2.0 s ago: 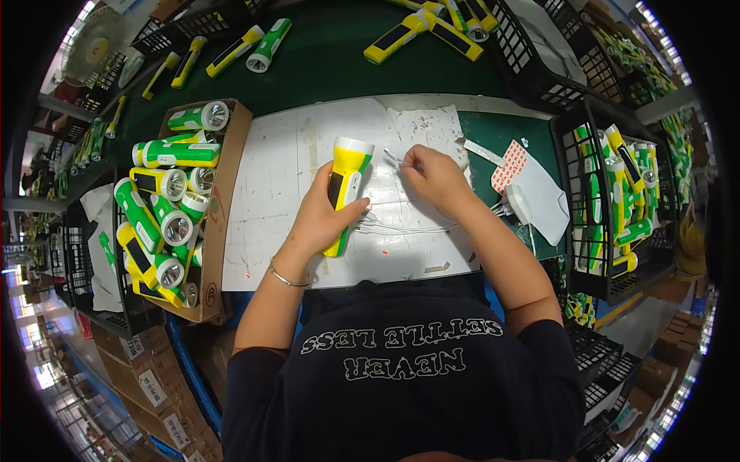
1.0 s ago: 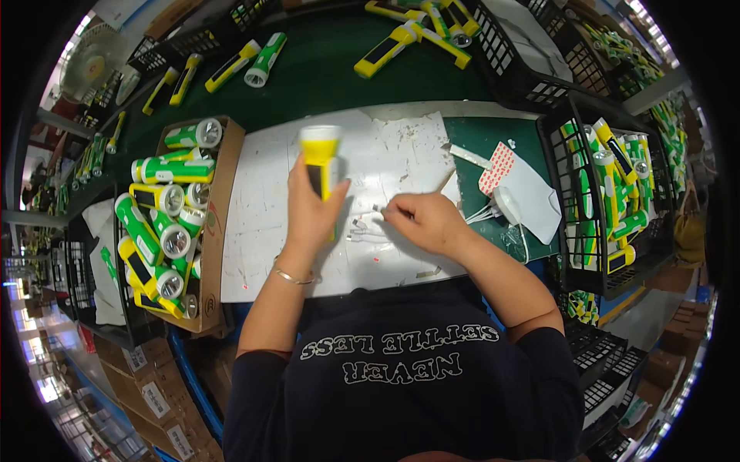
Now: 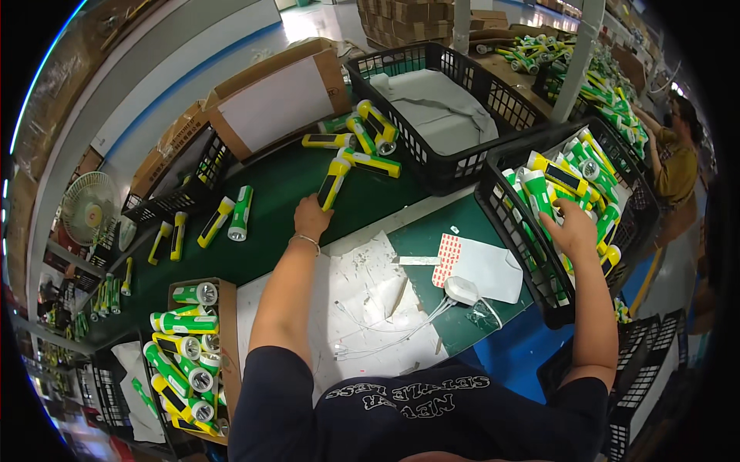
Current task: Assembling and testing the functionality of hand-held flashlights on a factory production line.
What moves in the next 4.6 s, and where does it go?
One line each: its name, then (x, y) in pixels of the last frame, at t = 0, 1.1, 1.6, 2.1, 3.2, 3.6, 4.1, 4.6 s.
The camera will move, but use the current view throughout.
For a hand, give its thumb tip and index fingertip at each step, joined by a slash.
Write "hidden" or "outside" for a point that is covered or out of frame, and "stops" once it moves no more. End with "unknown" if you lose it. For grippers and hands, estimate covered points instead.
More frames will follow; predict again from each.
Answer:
green and yellow flashlight: (334, 181) (344, 337) (349, 341) (345, 340) (345, 327) (340, 335) (333, 341) (312, 324)
thin metal pin tool: hidden hidden hidden hidden (371, 295) (384, 299) (374, 310) (359, 297)
left hand: (332, 211)/(318, 193) (322, 315)/(351, 319) (327, 317)/(355, 319) (325, 324)/(341, 315) (362, 345)/(340, 310) (330, 365)/(318, 338) (336, 368)/(325, 342) (328, 331)/(310, 319)
right hand: (544, 216)/(559, 205) (405, 354)/(407, 337) (392, 363)/(396, 358) (373, 365)/(377, 360) (355, 322)/(345, 286) (377, 334)/(356, 288) (366, 340)/(345, 295) (345, 310)/(350, 299)

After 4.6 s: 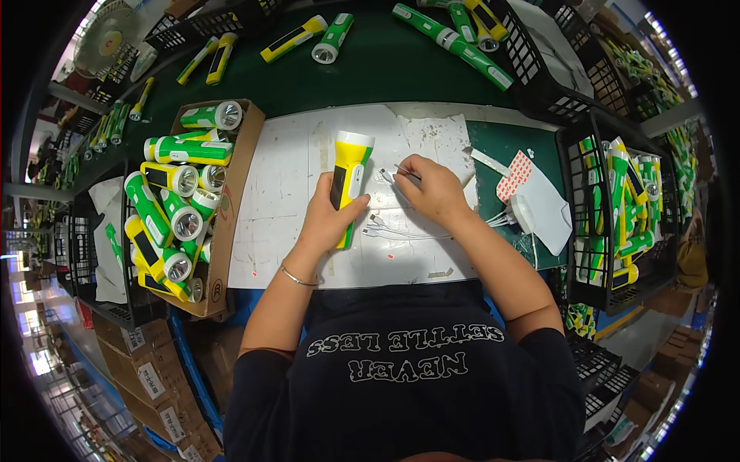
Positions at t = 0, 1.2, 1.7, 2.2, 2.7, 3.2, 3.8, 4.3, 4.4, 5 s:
green and yellow flashlight: (348, 187) (355, 164) (608, 124) (618, 175) (618, 175) (618, 175) hidden hidden hidden hidden
green and yellow flashlight: (478, 60) (478, 60) (478, 60) (478, 60) (416, 120) (389, 194) (395, 200) (381, 201) (376, 197) (387, 206)
thin metal pin tool: (412, 176) (418, 188) hidden hidden hidden (428, 208) (415, 203) (409, 210) (408, 211) (402, 220)
left hand: (366, 201)/(346, 182) (372, 190)/(353, 168) (350, 165)/(361, 140) (382, 170)/(387, 155) (366, 134)/(394, 133) (372, 161)/(395, 171) (392, 171)/(403, 174) (367, 169)/(389, 175) (360, 163)/(382, 168) (381, 178)/(388, 174)
right hand: (391, 185)/(399, 175) (401, 198)/(405, 197) (593, 157)/(601, 166) (536, 100)/(547, 90) (441, 136)/(433, 154) (432, 215)/(417, 219) (414, 224)/(421, 219) (400, 306)/(406, 303) (401, 292)/(402, 283) (388, 234)/(404, 228)

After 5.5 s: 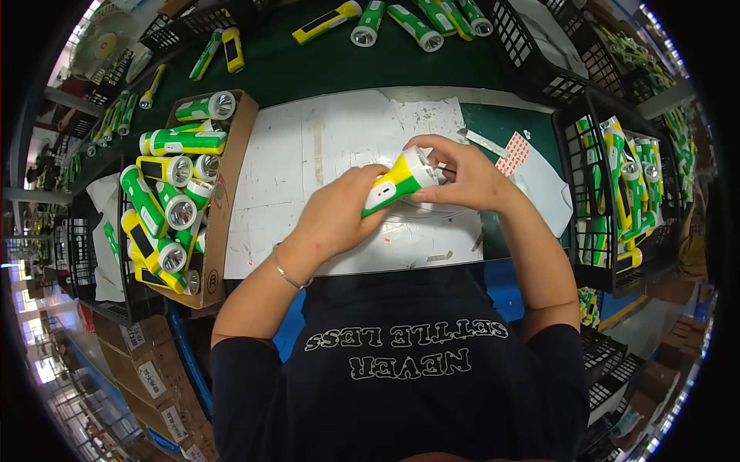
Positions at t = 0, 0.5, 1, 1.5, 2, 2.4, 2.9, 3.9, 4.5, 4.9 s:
green and yellow flashlight: (395, 185) (369, 186) (347, 174) (368, 170) (371, 163) (373, 167) (361, 159) (406, 197) (410, 246) (408, 220)
white multi-plug charging cable: (430, 213) (430, 213) (403, 213) (412, 211) (408, 211) (409, 212) (461, 215) stops
thin metal pin tool: (445, 169) (429, 175) (405, 180) (409, 169) (418, 167) (416, 164) hidden hidden hidden hidden
left hand: (381, 211)/(376, 173) (364, 227)/(359, 185) (363, 203)/(341, 169) (381, 204)/(357, 165) (379, 190)/(355, 152) (386, 193)/(360, 160) (367, 189)/(342, 149) (402, 229)/(393, 189) (405, 276)/(435, 254) (414, 253)/(411, 222)
right hand: (420, 202)/(410, 148) (404, 199)/(392, 152) (387, 183)/(391, 181) (396, 175)/(397, 179) (400, 169)/(404, 182) (400, 167)/(406, 176) (423, 158)/(432, 150) (420, 156)/(420, 159) (449, 183)/(428, 176) (417, 160)/(421, 169)

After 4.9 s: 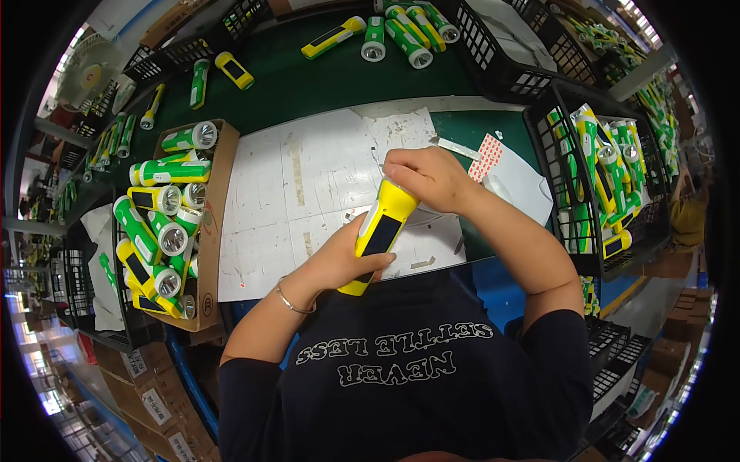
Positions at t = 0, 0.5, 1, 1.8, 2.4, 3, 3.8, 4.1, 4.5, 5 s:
green and yellow flashlight: (380, 231) (376, 243) (369, 234) (359, 227) (363, 220) (372, 237) (377, 201) (344, 203) (356, 215) (354, 221)
thin metal pin tool: hidden hidden hidden (398, 211) (389, 192) (380, 186) hidden hidden hidden hidden
left hand: (394, 263)/(390, 235) (368, 276)/(396, 259) (373, 267)/(394, 245) (390, 239)/(380, 195) (382, 243)/(378, 201) (390, 275)/(393, 247) (388, 230)/(369, 191) (331, 203)/(335, 153) (290, 164)/(320, 135) (285, 177)/(322, 134)
right hand: (387, 174)/(394, 183) (384, 188)/(391, 193) (376, 178)/(387, 189) (368, 259)/(350, 200) (365, 215)/(345, 194) (391, 197)/(351, 175) (377, 224)/(384, 175) (379, 239)/(371, 174) (380, 266)/(372, 263) (383, 276)/(367, 271)

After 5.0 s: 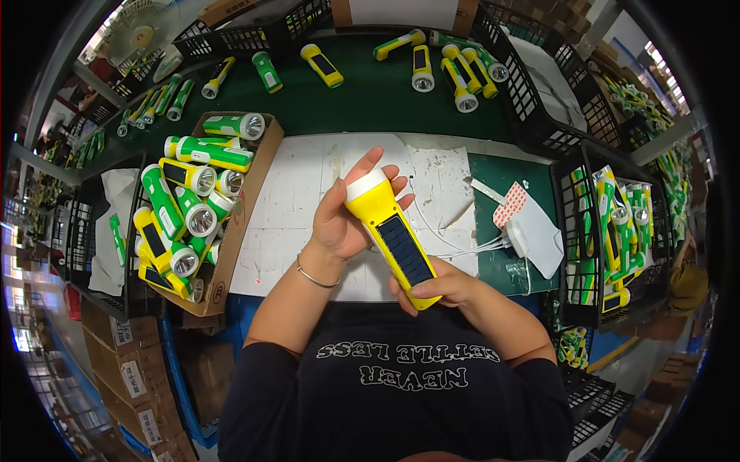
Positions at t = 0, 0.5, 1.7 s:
green and yellow flashlight: (393, 239) (390, 210) (393, 217)
left hand: (340, 185)/(377, 152) (399, 184)/(388, 156) (405, 197)/(390, 159)
right hand: (409, 295)/(393, 288) (388, 253)/(407, 232) (395, 256)/(406, 229)

